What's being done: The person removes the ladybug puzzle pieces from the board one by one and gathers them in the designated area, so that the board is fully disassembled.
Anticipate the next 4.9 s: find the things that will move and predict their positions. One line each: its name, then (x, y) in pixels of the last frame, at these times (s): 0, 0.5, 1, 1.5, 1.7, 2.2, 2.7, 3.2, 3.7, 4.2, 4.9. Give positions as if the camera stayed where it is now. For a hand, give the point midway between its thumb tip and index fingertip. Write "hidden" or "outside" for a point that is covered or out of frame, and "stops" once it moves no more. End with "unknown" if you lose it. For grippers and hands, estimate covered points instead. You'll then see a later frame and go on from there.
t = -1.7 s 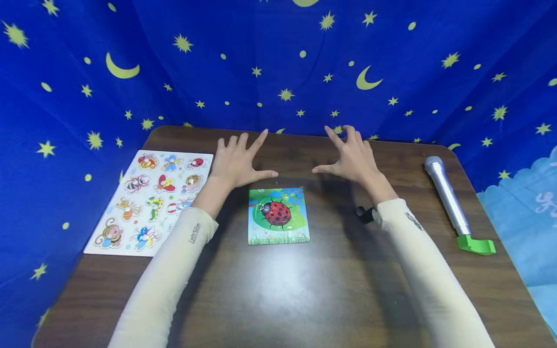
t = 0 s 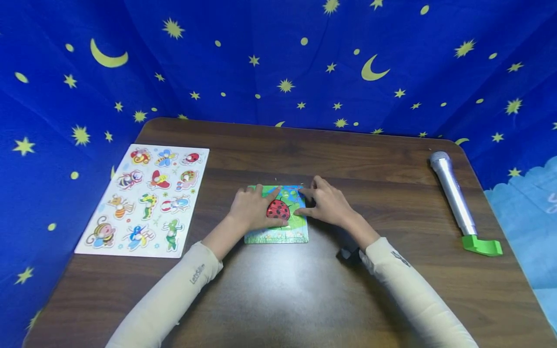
blue and green corner puzzle piece: (292, 194) (292, 194) (292, 194) (293, 194) (292, 195) (334, 194) (391, 199) stops
left hand: (283, 205) (282, 206) (283, 206) (283, 206) (283, 206) (283, 207) (283, 206) (272, 202) (266, 205) stops
right hand: (295, 203) (293, 201) (293, 201) (292, 201) (289, 202) (333, 196) (389, 201) (346, 195) (279, 203) stops

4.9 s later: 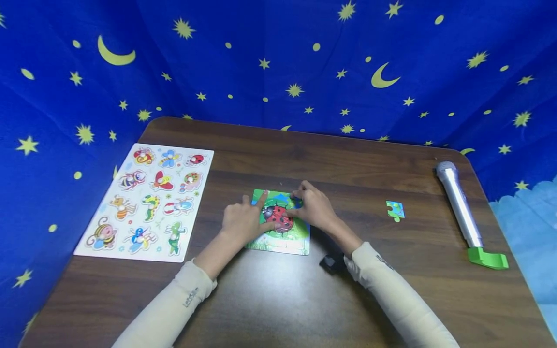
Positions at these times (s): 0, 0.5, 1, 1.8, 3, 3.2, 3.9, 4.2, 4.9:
blue, green and red edge puzzle piece: (282, 202) (282, 202) (282, 201) (364, 199) (366, 204) stops
left hand: (271, 208) (270, 209) (271, 209) (272, 209) (257, 211) stops
right hand: (284, 207) (281, 211) (278, 211) (364, 200) (274, 206) (264, 208) stops

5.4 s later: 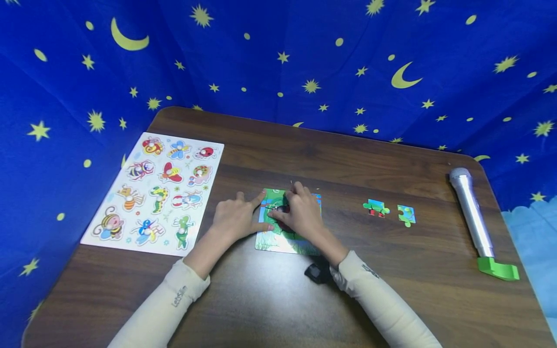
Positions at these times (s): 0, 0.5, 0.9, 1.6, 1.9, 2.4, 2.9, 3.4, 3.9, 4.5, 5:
green corner puzzle piece with antennae: (275, 198) (287, 197) (339, 198) (348, 200) stops
red and lime green edge puzzle piece: (309, 222) (309, 222) (309, 222) (309, 222) (309, 222) (309, 222) (310, 221) (310, 219) (310, 219) (310, 220) (340, 226)
left hand: (267, 209) (268, 210) (268, 210) (269, 210) (287, 224) (291, 228) stops
right hand: (275, 209) (289, 201) (341, 201) (337, 207) (308, 223) (300, 224) (300, 224) (300, 223) (301, 222) (302, 222) (332, 227)

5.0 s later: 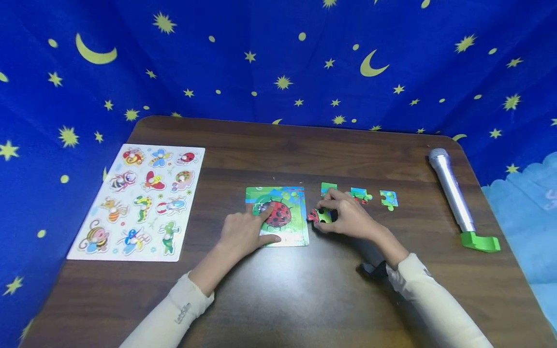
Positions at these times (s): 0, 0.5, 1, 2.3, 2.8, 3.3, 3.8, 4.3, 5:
red and lime green edge puzzle piece: (320, 217) (379, 222) (391, 223) stops
red black-spotted puzzle piece: (276, 215) (276, 215) (276, 215) (276, 215) (275, 212) (277, 214) (321, 212) (361, 217) hidden
left hand: (275, 224) (276, 223) (276, 224) (261, 220) (261, 220) (261, 220) (263, 221) (263, 221) (252, 221)
right hand: (314, 218) (372, 223) (385, 224) (273, 213) (273, 213) (274, 216) (318, 213) (357, 217) (309, 216)

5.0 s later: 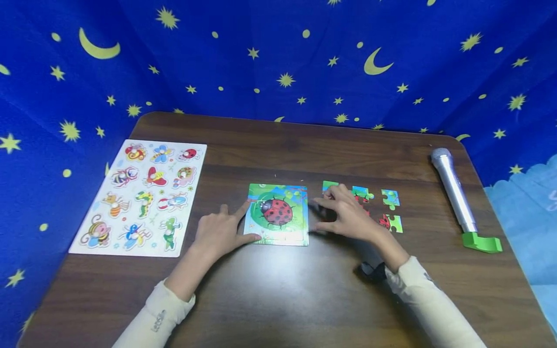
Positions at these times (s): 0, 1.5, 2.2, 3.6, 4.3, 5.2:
ladybug head puzzle piece: (261, 212) (261, 213) (262, 212) (334, 209) stops
left hand: (253, 219) (256, 221) (255, 221) (256, 221) (267, 227) (276, 233)
right hand: (310, 215) (258, 222) (259, 219) (332, 212) (300, 229) (293, 232)

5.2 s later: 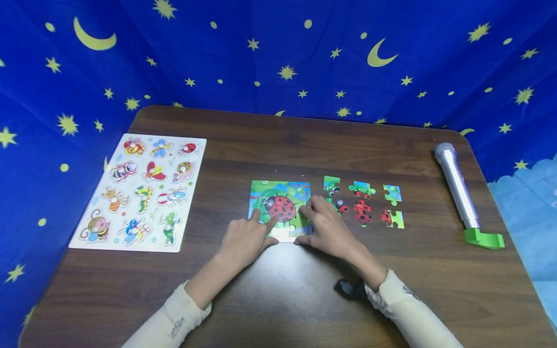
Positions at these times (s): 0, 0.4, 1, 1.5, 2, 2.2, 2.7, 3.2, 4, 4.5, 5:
lime and pale grass corner puzzle piece: (299, 229) (300, 228) (371, 240) (396, 244) stops
green and pale grass edge puzzle piece: (281, 231) (281, 231) (281, 231) (281, 231) (281, 231) (281, 231) (280, 232) (283, 231) (348, 236) (363, 238) (368, 241)
left hand: (277, 230) (277, 230) (277, 231) (276, 230) (262, 227) (262, 227) (263, 228) (264, 227) (264, 228) (263, 227) (256, 226)
right hand: (294, 228) (296, 231) (368, 240) (393, 244) (326, 235) (289, 232) (272, 231) (277, 233) (338, 237) (352, 238) (297, 231)

